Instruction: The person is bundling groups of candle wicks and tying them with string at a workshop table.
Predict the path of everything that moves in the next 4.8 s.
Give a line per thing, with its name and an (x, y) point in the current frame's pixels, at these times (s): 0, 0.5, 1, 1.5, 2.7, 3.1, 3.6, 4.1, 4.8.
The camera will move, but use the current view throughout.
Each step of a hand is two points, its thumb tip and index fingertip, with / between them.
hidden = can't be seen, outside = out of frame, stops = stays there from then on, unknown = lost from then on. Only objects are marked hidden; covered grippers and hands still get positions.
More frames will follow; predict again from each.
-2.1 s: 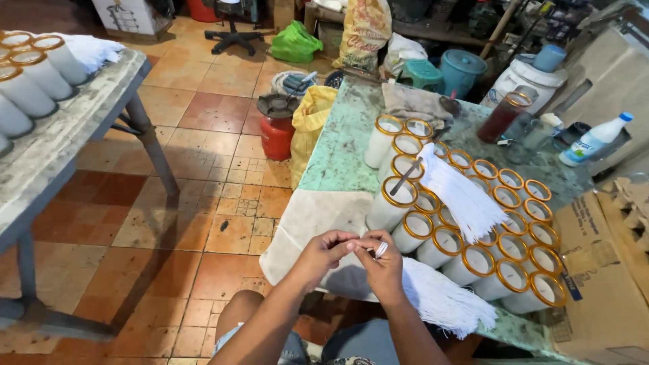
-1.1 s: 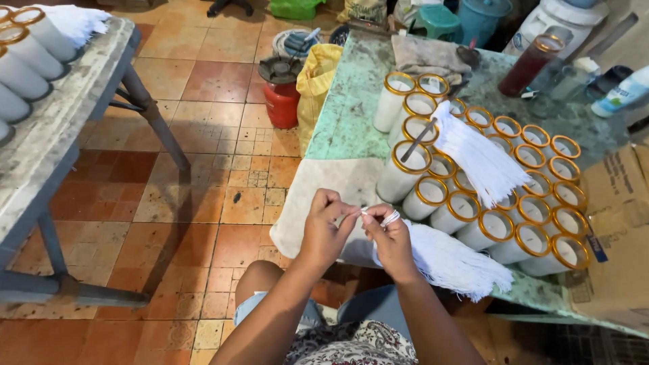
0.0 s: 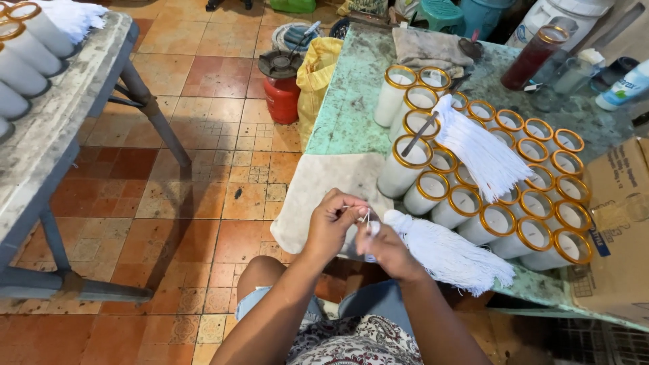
knotted bundle of white wicks: (449, 252) (449, 252) (449, 252) (473, 248) (472, 252) (471, 250) (473, 253) (478, 250) (478, 250)
looped white wick strands: (369, 223) (427, 227) (445, 223) (424, 224) (372, 213) (365, 212) (369, 214) (375, 203) (404, 226)
left hand: (367, 208)/(367, 203) (383, 229)/(382, 228) (382, 225)/(383, 225) (312, 182)/(311, 182) (298, 180)/(300, 176) (304, 186)/(306, 187) (323, 189)/(325, 189) (299, 179)/(299, 181) (383, 223)/(382, 218)
right hand: (363, 243)/(359, 250) (514, 202)/(493, 186) (424, 212)/(421, 206) (404, 216)/(406, 207) (414, 215)/(411, 216) (416, 216)/(412, 216) (415, 218)/(411, 219) (433, 219)/(431, 220) (387, 218)/(385, 214)

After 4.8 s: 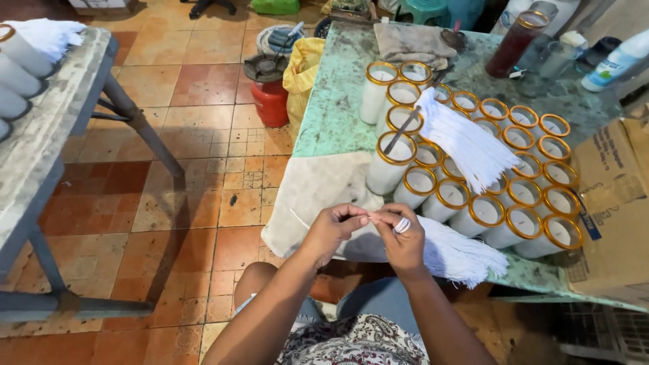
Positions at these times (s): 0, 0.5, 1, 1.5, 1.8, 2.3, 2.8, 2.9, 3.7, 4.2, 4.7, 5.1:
looped white wick strands: (390, 222) (370, 248) (390, 220) (389, 220) (386, 233) (575, 239) (407, 226) (407, 225) (410, 232) (413, 230) (395, 222) (374, 216)
left hand: (370, 221)/(369, 216) (365, 218)/(372, 217) (369, 216)/(368, 214) (371, 219)/(371, 213) (377, 215)/(378, 213) (371, 218)/(372, 217) (380, 227)/(377, 223) (378, 226)/(376, 222) (379, 221)/(377, 218) (376, 211)/(377, 211) (267, 179)/(278, 177) (354, 213)/(355, 213)
right hand: (373, 216)/(371, 212) (367, 220)/(362, 224) (378, 215)/(377, 215) (389, 211)/(386, 213) (378, 217)/(363, 192) (567, 217)/(581, 195) (387, 230)/(387, 225) (387, 228)/(389, 225) (401, 215)/(395, 216) (404, 211)/(395, 209) (373, 224)/(373, 215) (352, 221)/(353, 215)

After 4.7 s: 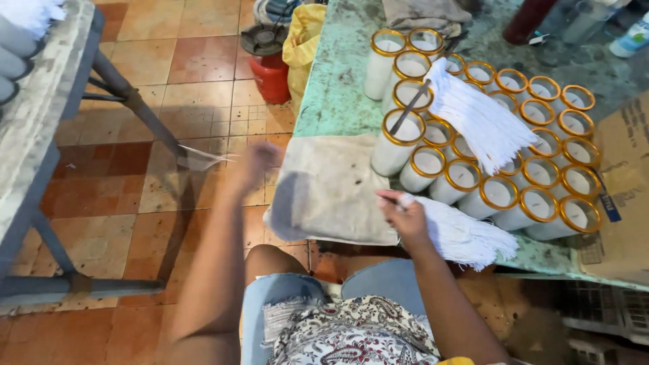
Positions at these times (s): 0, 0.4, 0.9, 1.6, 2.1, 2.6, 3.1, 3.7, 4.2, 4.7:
looped white wick strands: (404, 202) (382, 195) (386, 199) (364, 196) (362, 191) (359, 181) (369, 173) (385, 180) (359, 221) (381, 183)
left hand: (269, 158)/(280, 156) (361, 193)/(362, 192) (368, 194)/(372, 191) (305, 180)/(306, 176) (314, 169)/(315, 168) (285, 166)/(288, 167) (347, 165)/(355, 160) (352, 184)/(349, 182) (352, 182)/(353, 182) (353, 193)/(352, 187)
right hand: (380, 204)/(381, 194) (359, 201)/(360, 195) (368, 195)/(367, 190) (428, 190)/(422, 188) (426, 191)/(420, 189) (430, 192)/(417, 190) (350, 181)/(352, 181) (370, 168)/(368, 176) (358, 186)/(351, 177) (368, 178)/(366, 177)

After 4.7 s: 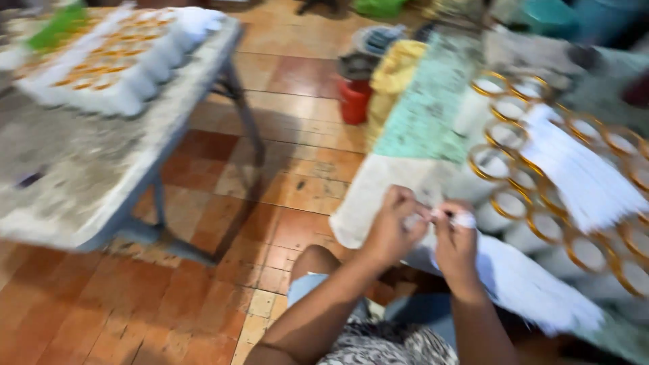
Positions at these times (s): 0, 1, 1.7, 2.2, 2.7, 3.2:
knotted bundle of white wicks: (527, 288) (527, 288) (527, 288) (527, 288) (527, 288) (548, 290)
looped white wick strands: (456, 218) (437, 237) hidden hidden hidden (517, 252)
left hand: (426, 220)/(426, 215) (436, 218)/(433, 209) (421, 219)/(420, 217) (418, 234)/(420, 234) (421, 237)/(421, 234) (435, 228)/(440, 225)
right hand: (443, 211)/(441, 209) (415, 241)/(416, 225) (491, 222)/(467, 227) (477, 98)/(470, 124) unknown

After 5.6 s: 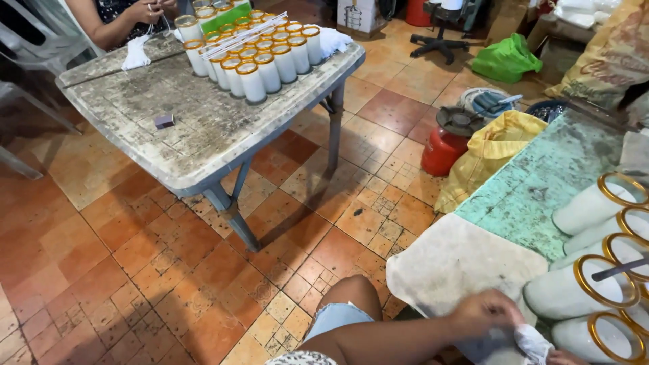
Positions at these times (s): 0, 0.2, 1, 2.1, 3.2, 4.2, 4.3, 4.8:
looped white wick strands: hidden hidden (549, 317) (544, 311) (502, 299) (514, 303) (514, 304) (513, 297)
left hand: (510, 322)/(515, 317) (443, 240)/(451, 242) (501, 283)/(504, 276) (512, 298)/(514, 293) (439, 239)/(447, 231) (446, 254)/(448, 253) (448, 258)/(450, 256) (447, 244)/(445, 244)

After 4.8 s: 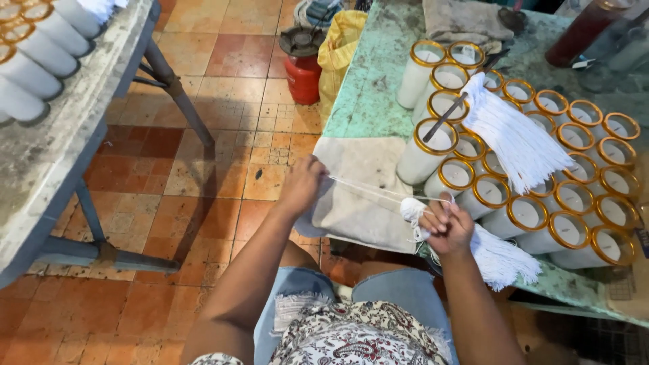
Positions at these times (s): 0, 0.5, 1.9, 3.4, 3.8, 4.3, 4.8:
looped white wick strands: (389, 193) (452, 203) (377, 235) (383, 228) (455, 228) (450, 217) (434, 214)
left hand: (325, 176)/(323, 177) (296, 172)/(294, 170) (369, 208)/(371, 207) (383, 211)/(384, 206) (400, 229)/(399, 231) (390, 207)/(397, 205) (398, 211)/(405, 208)
right hand: (455, 205)/(452, 209) (423, 203)/(424, 200) (370, 213)/(368, 211) (362, 236)/(370, 229) (566, 208)/(561, 194) (424, 215)/(425, 208) (409, 217)/(415, 203)

